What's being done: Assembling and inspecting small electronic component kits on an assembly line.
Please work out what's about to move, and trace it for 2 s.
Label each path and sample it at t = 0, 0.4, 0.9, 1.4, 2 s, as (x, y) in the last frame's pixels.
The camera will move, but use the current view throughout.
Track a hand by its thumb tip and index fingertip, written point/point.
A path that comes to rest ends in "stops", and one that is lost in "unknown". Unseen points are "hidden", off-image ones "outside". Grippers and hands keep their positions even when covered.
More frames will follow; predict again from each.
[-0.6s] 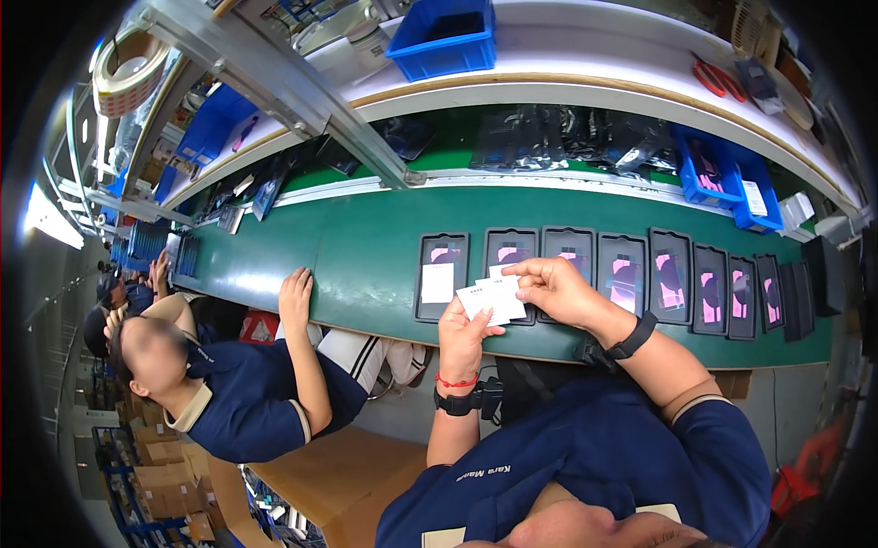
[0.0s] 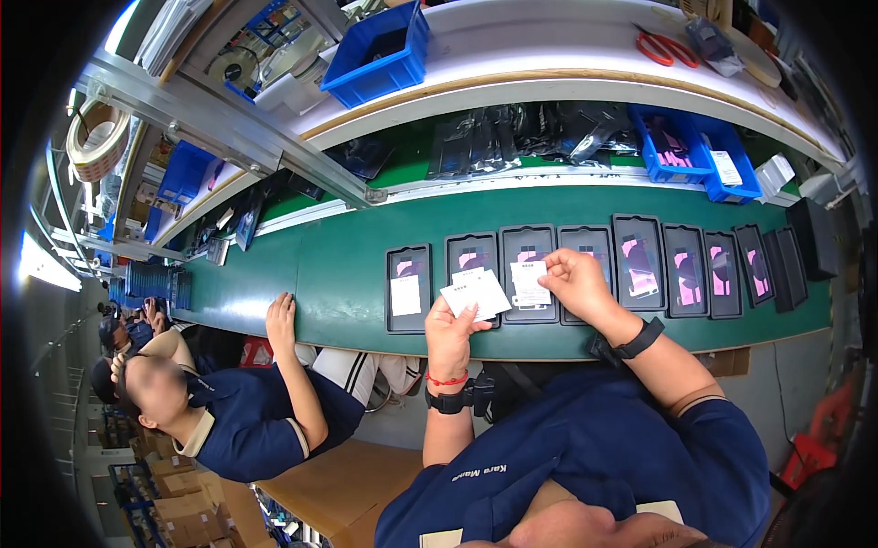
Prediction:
stack of white cards: (475, 296) (521, 290) (553, 289) (585, 290) (593, 282)
white printed card: hidden hidden hidden (602, 283) (637, 266)
left hand: (476, 303)/(472, 287) (519, 298)/(516, 281) (551, 292)/(550, 270) (583, 295)/(583, 278) (589, 290)/(590, 275)
right hand: (540, 280)/(540, 268) (548, 289)/(543, 275) (584, 287)/(582, 258) (611, 287)/(612, 273) (653, 273)/(653, 265)

